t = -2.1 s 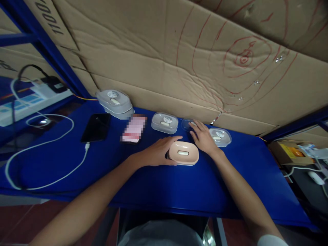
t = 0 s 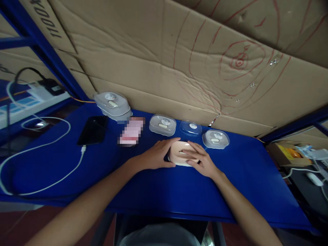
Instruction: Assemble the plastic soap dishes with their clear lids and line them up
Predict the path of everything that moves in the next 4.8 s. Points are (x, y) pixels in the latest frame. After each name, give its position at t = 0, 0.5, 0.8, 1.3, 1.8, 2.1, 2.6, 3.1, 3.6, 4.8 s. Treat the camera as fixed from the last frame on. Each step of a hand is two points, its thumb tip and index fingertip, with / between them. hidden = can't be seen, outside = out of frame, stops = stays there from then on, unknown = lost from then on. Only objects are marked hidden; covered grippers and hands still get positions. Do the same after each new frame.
peach soap dish tray: (183, 152) (193, 140) (189, 141) (189, 141) (188, 141) (182, 144) (179, 149) (180, 152) (179, 152) (188, 129)
cream soap dish base: (182, 159) (180, 159) (180, 164) (182, 171) (183, 149) (179, 153) (179, 153) (180, 156) hidden hidden
clear lid with sticker: (191, 128) (191, 128) (191, 128) (191, 128) (191, 128) (191, 128) (191, 128) (192, 126) (181, 149) (189, 127)
left hand: (174, 166)/(180, 139) (169, 170)/(178, 153) (168, 175)/(176, 164) (174, 191)/(182, 164) (184, 152)/(175, 128) (178, 143)/(175, 132) (174, 146)/(177, 142) (173, 144)/(177, 143) (172, 140)/(181, 143) (176, 146)/(178, 144)
right hand: (188, 161)/(183, 151) (196, 149)/(194, 141) (192, 151)/(190, 142) (196, 152)/(191, 143) (198, 153)/(194, 143) (188, 159)/(182, 149) (198, 130)/(193, 120) (192, 131)/(190, 125) (186, 159)/(180, 150) (209, 141)/(213, 125)

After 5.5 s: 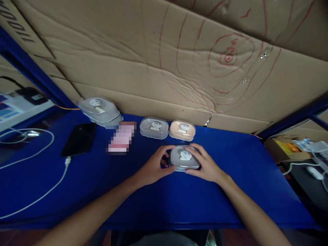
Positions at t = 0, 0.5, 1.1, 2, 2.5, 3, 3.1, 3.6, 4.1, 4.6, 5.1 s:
grey soap dish tray: (184, 159) (180, 163) (181, 166) (177, 160) (179, 158) (180, 158) (180, 157) (189, 151) stops
cream soap dish base: hidden hidden (181, 167) hidden hidden hidden (181, 168) (184, 166) (181, 163) (180, 162) (174, 160)
clear lid with sticker: (185, 156) (180, 160) (205, 136) stops
left hand: (177, 167)/(176, 149) (179, 178)/(177, 144) (175, 183)/(181, 149) (174, 175)/(178, 146) (174, 172)/(174, 144) (173, 172)/(175, 145) (172, 171)/(175, 145) (172, 166)/(177, 152) (173, 172)/(173, 167) (173, 172)/(173, 168) (171, 173)/(173, 156)
right hand: (186, 172)/(185, 149) (183, 177)/(182, 153) (205, 143)/(208, 133) (179, 175)/(175, 162) (181, 171)/(175, 162) (182, 169)/(176, 162) (186, 166)/(180, 160) (191, 157)/(188, 153) (189, 158)/(188, 153) stops

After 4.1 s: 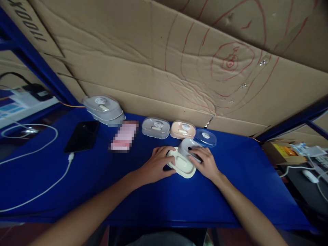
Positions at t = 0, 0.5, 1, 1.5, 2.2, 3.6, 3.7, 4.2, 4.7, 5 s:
grey soap dish tray: (190, 149) (190, 149) (190, 149) (188, 152) (191, 148) (181, 154) stops
cream soap dish base: (181, 163) (180, 162) (175, 159) (174, 158) (179, 163) (181, 157) (181, 157) (181, 157) (180, 158) hidden
clear lid with sticker: (206, 137) (206, 137) (206, 137) (206, 137) (206, 137) (206, 137) (206, 137) (204, 139) (203, 145) (183, 151)
left hand: (173, 171)/(174, 167) (174, 171)/(173, 167) (172, 172)/(174, 155) (174, 170)/(173, 138) (170, 173)/(177, 153) (174, 167)/(176, 145) (173, 167)/(176, 145) (173, 167)/(177, 145) (173, 168)/(174, 141) (173, 168)/(172, 137)
right hand: (189, 157)/(188, 153) (189, 158)/(188, 153) (189, 159)/(188, 154) (186, 166)/(185, 151) (193, 160)/(188, 151) (187, 166)/(180, 156) (195, 156)/(190, 146) (203, 149)/(209, 136) (208, 153)/(206, 140) (192, 165)/(190, 147)

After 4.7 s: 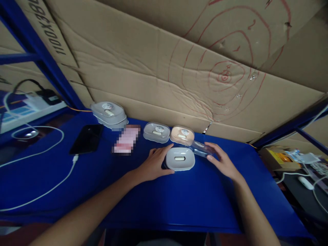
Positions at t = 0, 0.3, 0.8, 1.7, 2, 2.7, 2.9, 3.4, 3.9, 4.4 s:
clear lid with sticker: (202, 149) (182, 155) (180, 157) stops
right hand: (206, 157)/(204, 145) (191, 168)/(189, 151) (188, 170)/(187, 152) (187, 170)/(186, 153) stops

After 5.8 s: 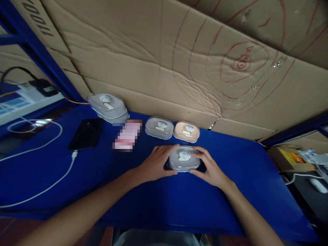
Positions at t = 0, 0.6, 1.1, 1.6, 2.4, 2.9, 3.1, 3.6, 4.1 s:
grey soap dish tray: (184, 159) (184, 159) (198, 156) (213, 142) (216, 141) stops
clear lid with sticker: (184, 156) (184, 156) (199, 153) (213, 139) (216, 138) stops
grey soap dish with clear lid: (159, 128) (159, 128) (159, 128) (161, 141) (163, 142) (164, 143) (163, 143) (163, 143) (174, 158)
left hand: (176, 173)/(180, 146) (175, 173)/(180, 145) (171, 154)/(172, 133) (164, 149)/(166, 132) (166, 153)/(169, 135) (166, 153)/(169, 135) (166, 153)/(169, 135) (166, 153)/(169, 135) (171, 166)/(180, 144)
right hand: (192, 172)/(191, 154) (192, 172)/(191, 154) (205, 167)/(206, 152) (211, 152)/(213, 139) (201, 156)/(198, 147) (201, 157)/(197, 150) (201, 157)/(197, 151) (200, 157)/(196, 152) (195, 164)/(193, 150)

